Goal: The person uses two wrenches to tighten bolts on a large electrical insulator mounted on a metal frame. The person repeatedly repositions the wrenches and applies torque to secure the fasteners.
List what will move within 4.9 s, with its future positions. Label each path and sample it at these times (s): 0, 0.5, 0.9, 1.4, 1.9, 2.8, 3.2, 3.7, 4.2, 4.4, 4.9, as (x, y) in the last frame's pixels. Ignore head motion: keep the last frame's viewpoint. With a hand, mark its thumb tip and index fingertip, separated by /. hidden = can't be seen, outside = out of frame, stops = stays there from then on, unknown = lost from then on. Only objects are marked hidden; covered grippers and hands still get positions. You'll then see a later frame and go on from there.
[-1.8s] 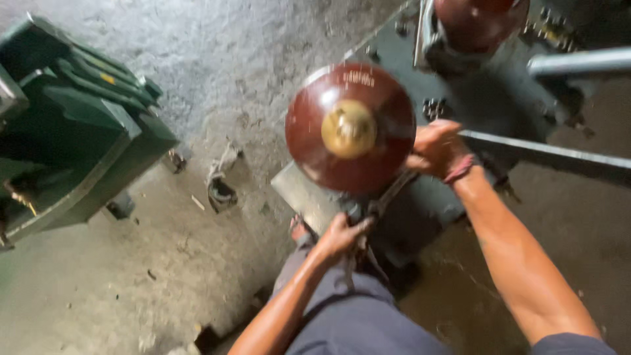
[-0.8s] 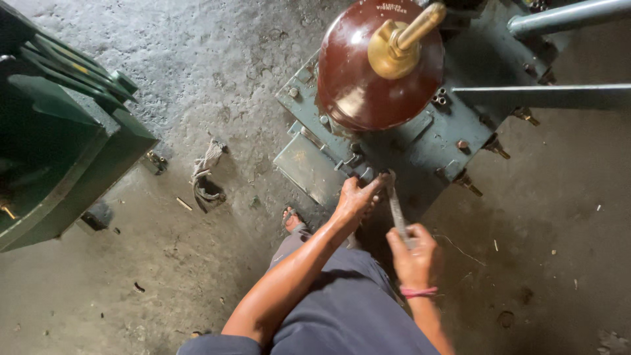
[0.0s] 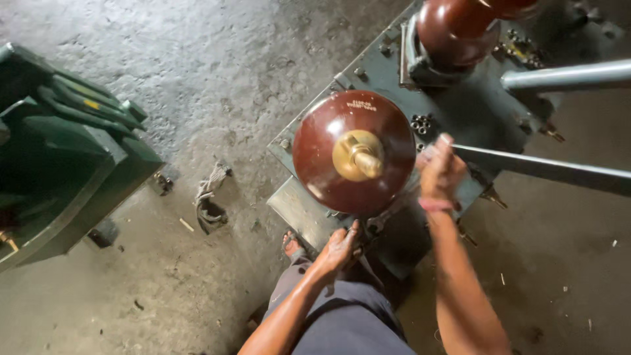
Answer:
large open-ended steel wrench: (402, 197) (408, 185) (426, 238) (368, 259) (383, 251) (396, 246) (403, 247) (411, 230) (385, 191) (379, 188) (436, 234)
smaller open-ended steel wrench: hidden hidden hidden (335, 257) (337, 251) (337, 258) (337, 261) (339, 265) (341, 270) (337, 263) (342, 254)
left hand: (358, 224)/(351, 247) (359, 214)/(354, 229) (361, 204)/(362, 215) (358, 199)/(357, 209) (359, 198)/(360, 207) (358, 201)/(355, 210) (357, 202)/(354, 216) (353, 209)/(347, 222) (354, 232)/(355, 215) (351, 204)/(351, 229) (356, 198)/(352, 210)
right hand: (446, 143)/(428, 166) (424, 139)/(436, 143) (439, 255)/(442, 256) (369, 258)/(355, 267) (380, 253)/(371, 263) (395, 242)/(396, 263) (430, 260)/(423, 265) (463, 224)/(432, 228) (400, 155)/(393, 161) (388, 155)/(386, 157) (460, 246)/(458, 254)

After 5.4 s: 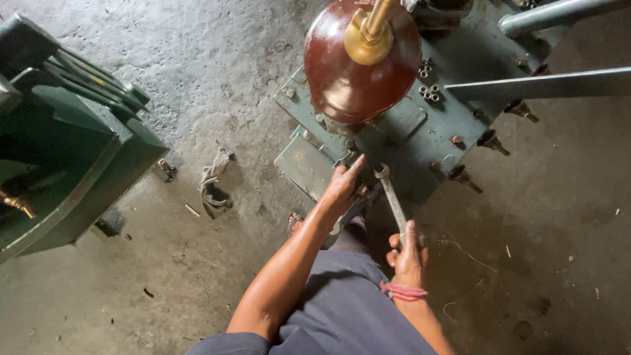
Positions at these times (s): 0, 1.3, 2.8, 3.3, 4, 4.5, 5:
large open-ended steel wrench: (395, 206) (407, 211) hidden (409, 201) (410, 197) (385, 151) hidden
left hand: (361, 157)/(361, 169) (378, 179)/(365, 199) (370, 153)/(365, 163) (370, 150)/(369, 173) (369, 154)/(364, 173) (367, 162)/(361, 185) (368, 142)/(362, 141)
right hand: (418, 221)/(409, 232) (430, 224)/(424, 234) (452, 141)/(453, 144) (415, 215)/(420, 226) (465, 206)/(446, 214) (401, 76)/(404, 89) (359, 92)/(371, 92)

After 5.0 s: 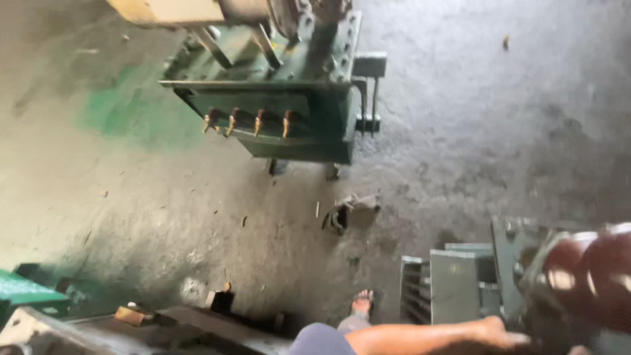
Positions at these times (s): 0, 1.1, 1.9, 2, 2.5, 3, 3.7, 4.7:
large open-ended steel wrench: hidden outside outside outside (562, 347) outside outside outside
left hand: (541, 342)/(530, 332) outside outside outside (493, 350)/outside (526, 348)/(515, 354) outside (514, 348)/outside
right hand: (583, 298)/(599, 312) outside outside outside (604, 298)/(605, 303) outside outside outside/(630, 317)

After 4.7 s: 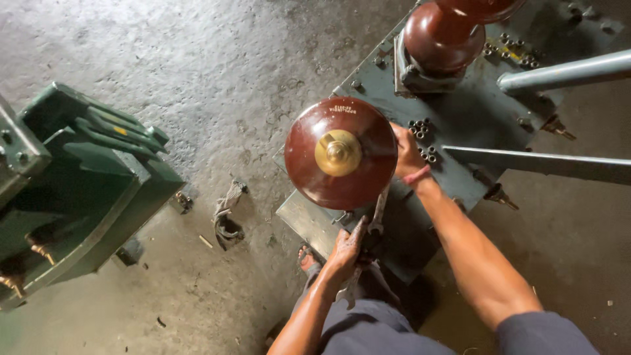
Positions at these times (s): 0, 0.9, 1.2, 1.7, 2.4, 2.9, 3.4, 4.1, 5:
large open-ended steel wrench: (382, 200) (417, 261) (410, 265) (409, 260) (389, 209) (429, 255) (403, 268) (417, 231) (435, 227)
left hand: (363, 220)/(363, 238) (370, 216)/(366, 230) (375, 224)/(371, 232) (358, 212)/(362, 236) (363, 218)/(362, 245) (374, 220)/(373, 230) (375, 228)/(373, 234) (366, 216)/(364, 240) (373, 220)/(373, 230)
right hand: (387, 136)/(384, 139) (438, 275)/(454, 282) (427, 279)/(435, 287) (442, 271)/(443, 282) (387, 163)/(388, 154) (449, 262)/(468, 267) (416, 281)/(430, 296) (495, 198)/(467, 211) (460, 233)/(479, 235)

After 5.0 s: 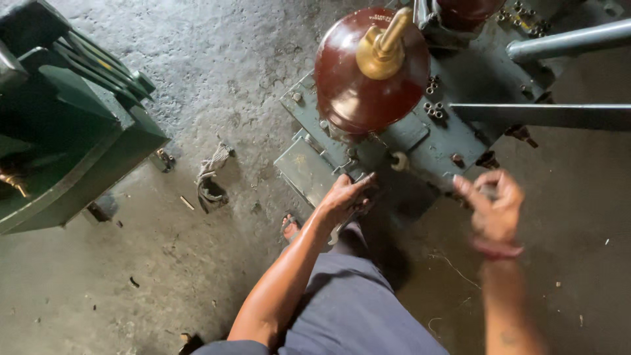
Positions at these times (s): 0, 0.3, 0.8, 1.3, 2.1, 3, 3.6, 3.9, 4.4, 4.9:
large open-ended steel wrench: (434, 178) (411, 211) (402, 215) (404, 150) (418, 204) (383, 226) (395, 226) (405, 219) (423, 143) (388, 238)
smaller open-ended steel wrench: (345, 219) (345, 221) (343, 222) (344, 219) (347, 222) (359, 223) (349, 228) (343, 230) (338, 224) (350, 230)
left hand: (372, 174)/(370, 185) (379, 178)/(375, 185) (373, 174)/(372, 186) (363, 175)/(357, 197) (362, 195)/(369, 194) (370, 193)/(377, 190) (367, 197)/(368, 195) (362, 202)/(360, 205) (355, 207)/(349, 212) (364, 204)/(372, 204)
right hand: (457, 183)/(474, 186) (430, 221)/(440, 230) (427, 221)/(426, 232) (452, 105)/(455, 95) (415, 226)/(415, 231) (378, 237)/(368, 243) (399, 230)/(395, 247) (416, 226)/(413, 235) (425, 149)/(440, 141) (389, 249)/(380, 257)

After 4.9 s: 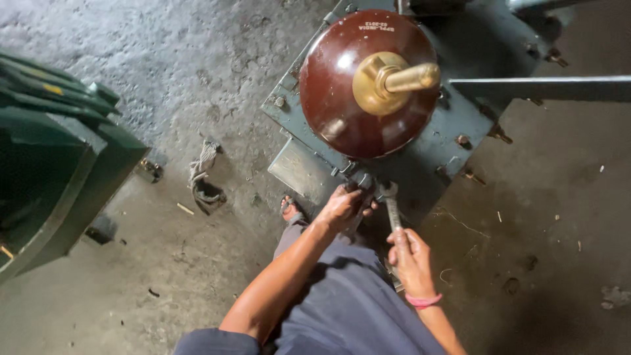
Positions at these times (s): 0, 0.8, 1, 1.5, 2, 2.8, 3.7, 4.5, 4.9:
large open-ended steel wrench: (395, 223) (416, 168) (411, 157) (389, 223) (387, 217) (417, 190) (382, 219) (393, 216) (419, 180)
left hand: (365, 190)/(373, 188) (367, 187)/(365, 188) (366, 183)/(361, 185) (367, 183)/(371, 182) (369, 183)/(372, 184) (361, 189)/(363, 191) (367, 187)/(371, 184) (365, 186)/(364, 187) (361, 195)/(360, 198)
right hand: (398, 234)/(390, 243) (430, 169)/(444, 154) (432, 150)/(437, 131) (389, 222)/(379, 231) (388, 212)/(377, 223) (420, 189)/(431, 204) (381, 224)/(372, 230) (396, 226)/(389, 231) (460, 156)/(446, 164)

